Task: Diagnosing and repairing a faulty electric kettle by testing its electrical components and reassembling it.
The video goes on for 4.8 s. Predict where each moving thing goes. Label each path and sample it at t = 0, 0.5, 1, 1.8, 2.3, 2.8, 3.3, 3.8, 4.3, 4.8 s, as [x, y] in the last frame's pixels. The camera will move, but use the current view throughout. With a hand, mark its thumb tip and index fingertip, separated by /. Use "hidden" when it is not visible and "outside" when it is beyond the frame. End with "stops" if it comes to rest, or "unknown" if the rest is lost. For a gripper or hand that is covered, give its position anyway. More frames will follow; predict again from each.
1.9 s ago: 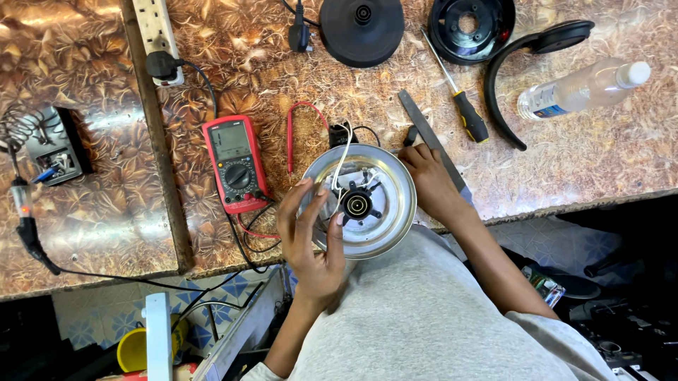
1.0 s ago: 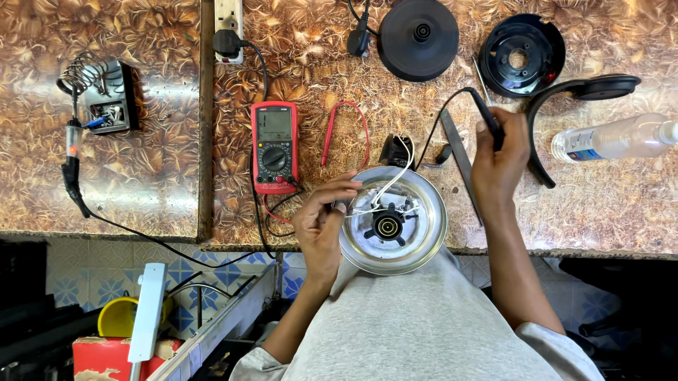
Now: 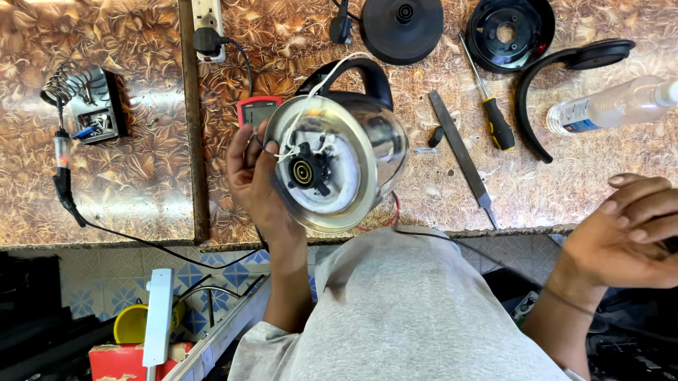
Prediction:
stainless steel electric kettle: [337, 157] [416, 147] stops
black multimeter probe: [505, 164] [499, 207] [482, 199] [485, 192] [470, 193] [472, 203] [471, 203] stops
red multimeter probe: [317, 129] [317, 129] [321, 125] [376, 197] [391, 196] [384, 200] [384, 199] [385, 198] [377, 198] [379, 200]
left hand: [271, 147]/[245, 130] [367, 128]/[356, 105] [333, 140]/[313, 132] [382, 205]/[372, 198] [397, 210]/[391, 199] [390, 210]/[383, 200] [391, 205]/[382, 197] [394, 205]/[386, 198] [382, 204]/[373, 200] [388, 203]/[379, 199]
right hand: outside/[633, 242] [485, 172]/[466, 154] [464, 163]/[445, 158] [463, 162]/[469, 161] [438, 171]/[445, 170] [455, 163]/[449, 171] [453, 158]/[447, 170] [450, 158]/[445, 172] stops

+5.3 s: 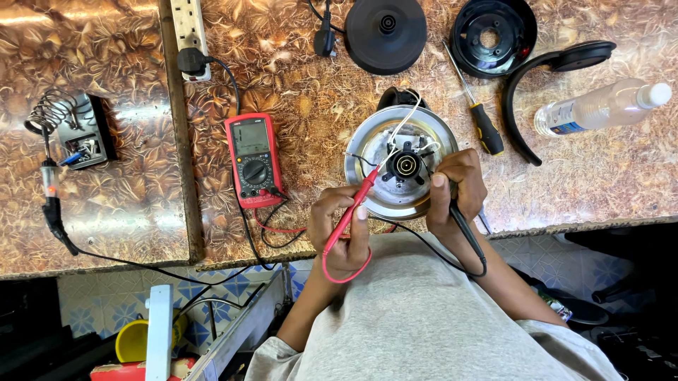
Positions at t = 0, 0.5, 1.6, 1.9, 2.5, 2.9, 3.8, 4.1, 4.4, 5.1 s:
stainless steel electric kettle: [402, 160] [402, 160] [402, 160] [402, 160] [402, 160] [402, 160] [419, 203] [419, 204] [422, 205] [430, 223]
black multimeter probe: [459, 216] [460, 216] [468, 212] [465, 211] [469, 210] [510, 148] [433, 138] [435, 136] [444, 141] [476, 155]
red multimeter probe: [353, 207] [355, 214] [357, 205] [357, 203] [357, 204] [302, 195] [336, 179] [342, 164] [351, 159] [342, 157]
left hand: [355, 211]/[351, 205] [364, 215]/[358, 210] [366, 203]/[362, 199] [365, 203]/[362, 199] [365, 203]/[362, 199] [305, 211]/[289, 187] [360, 168]/[345, 159] [371, 157]/[351, 150] [377, 150]/[357, 143] [385, 153]/[358, 146]
right hand: [443, 176]/[436, 184] [445, 177]/[438, 184] [451, 179]/[438, 190] [441, 179]/[431, 189] [442, 174]/[433, 187] [487, 112]/[479, 108] [409, 134]/[394, 113] [404, 148]/[382, 124] [406, 136]/[384, 126] [446, 149]/[412, 130]

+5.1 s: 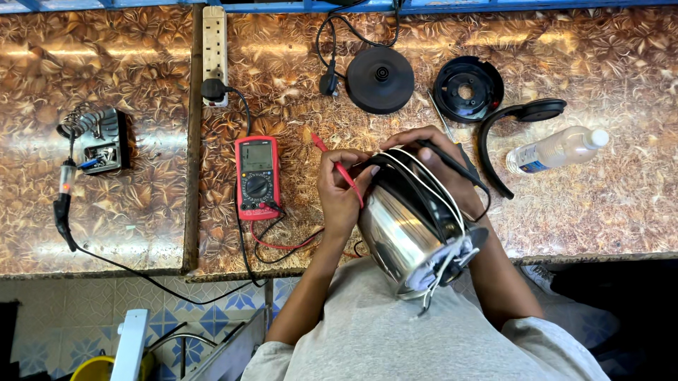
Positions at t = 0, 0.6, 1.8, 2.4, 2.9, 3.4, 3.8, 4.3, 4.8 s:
stainless steel electric kettle: [413, 224] [433, 236] [384, 199] stops
black multimeter probe: [449, 161] [481, 162] [487, 199] [422, 192] [436, 181] [434, 176] [432, 177] [428, 180] [430, 183]
red multimeter probe: [339, 167] [348, 167] [319, 180] [352, 238] [347, 226] [348, 222] [347, 224] stops
left hand: [376, 166]/[353, 159] [402, 174]/[380, 159] [324, 166]/[325, 159] [363, 274]/[371, 235] [345, 251]/[362, 226] [345, 250]/[361, 226] [344, 253]/[362, 228] stops
right hand: [424, 154]/[399, 142] [460, 157]/[432, 139] [513, 205]/[462, 180] [407, 198]/[417, 189] [426, 204]/[414, 201] [422, 202]/[412, 198] stops

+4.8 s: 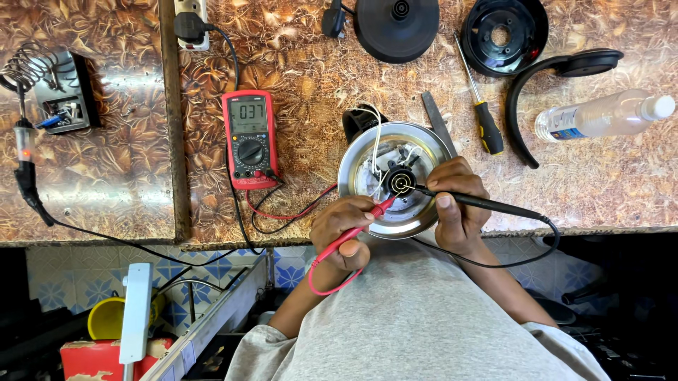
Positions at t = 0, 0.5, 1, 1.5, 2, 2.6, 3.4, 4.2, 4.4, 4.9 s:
black multimeter probe: [478, 202] [529, 177] [444, 220] [434, 209] stops
red multimeter probe: [356, 229] [339, 228] [267, 155] [281, 137] [279, 124] stops
black plastic kettle bottom cover: [503, 34] [503, 34] [503, 34] [503, 34] [503, 34] [503, 34] [315, 137] [275, 171] [283, 156] [276, 166]
left hand: [349, 255]/[370, 219] [317, 256]/[357, 222] [279, 156]/[286, 136] [271, 171]/[296, 128] [356, 229]/[347, 192] [325, 206]/[326, 187] [267, 200]/[308, 139] [229, 232]/[215, 175] [253, 245]/[239, 169] [188, 207]/[240, 168]
right hand: [445, 193]/[433, 187] [511, 155]/[501, 148] [436, 223]/[444, 229] [523, 149]/[518, 151] [430, 178]/[429, 170] [501, 86]/[515, 61] [371, 209]/[348, 203] [359, 219]/[348, 214] [364, 213]/[348, 211] [364, 216]/[354, 214]

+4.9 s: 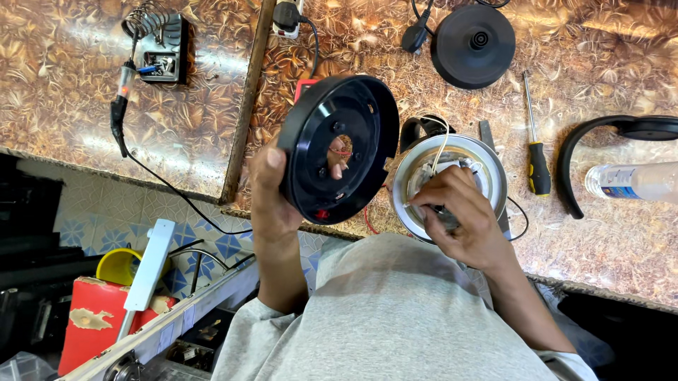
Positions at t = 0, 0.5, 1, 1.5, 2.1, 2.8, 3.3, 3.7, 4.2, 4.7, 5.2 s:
stainless steel electric kettle: [448, 186] [448, 186] [448, 186] [422, 201] [400, 197] [399, 199] [398, 194] [398, 195] [429, 202] [433, 206] [503, 171]
black plastic kettle bottom cover: [338, 149] [383, 140] [331, 147] [347, 161] [330, 175] [323, 180] [324, 177] [325, 175] [304, 170] [314, 173] [335, 167]
left hand: [276, 154]/[323, 134] [339, 139]/[373, 113] [301, 186]/[310, 105] [327, 204]/[317, 156] [311, 218]/[303, 174] [280, 209]/[299, 183] [284, 207]/[300, 182] [286, 204]/[303, 180] [237, 189]/[286, 163] [240, 178]/[295, 157] [276, 185]/[282, 167]
right hand: [418, 207]/[409, 202] [415, 191]/[400, 191] [410, 188]/[406, 185] [367, 206]/[362, 205] [323, 216]/[333, 216] [321, 217]/[327, 219] [318, 210]/[323, 214] [316, 208]/[325, 212] [380, 221]/[361, 197] [409, 210]/[384, 202] [479, 148]/[472, 122]

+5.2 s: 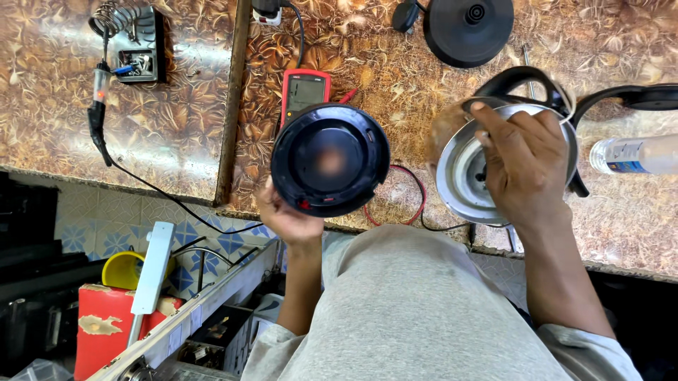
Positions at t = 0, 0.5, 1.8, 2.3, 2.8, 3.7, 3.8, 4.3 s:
stainless steel electric kettle: [506, 153] [467, 159] [440, 114] [431, 129] [424, 124] [418, 119] stops
black plastic kettle bottom cover: [329, 160] [345, 146] [343, 153] [339, 165] [336, 157] [330, 157] [329, 157] [334, 156]
left hand: [268, 184]/[274, 165] [286, 167]/[303, 147] [300, 172]/[312, 146] [304, 189]/[310, 166] [322, 203]/[310, 176] [308, 193]/[302, 167] [307, 193]/[302, 166] [300, 189]/[308, 164]
right hand: [482, 132]/[473, 105] [361, 179]/[357, 164] [368, 169]/[368, 167] [351, 181]/[353, 180] [349, 186]/[352, 185] [346, 188]/[347, 186] stops

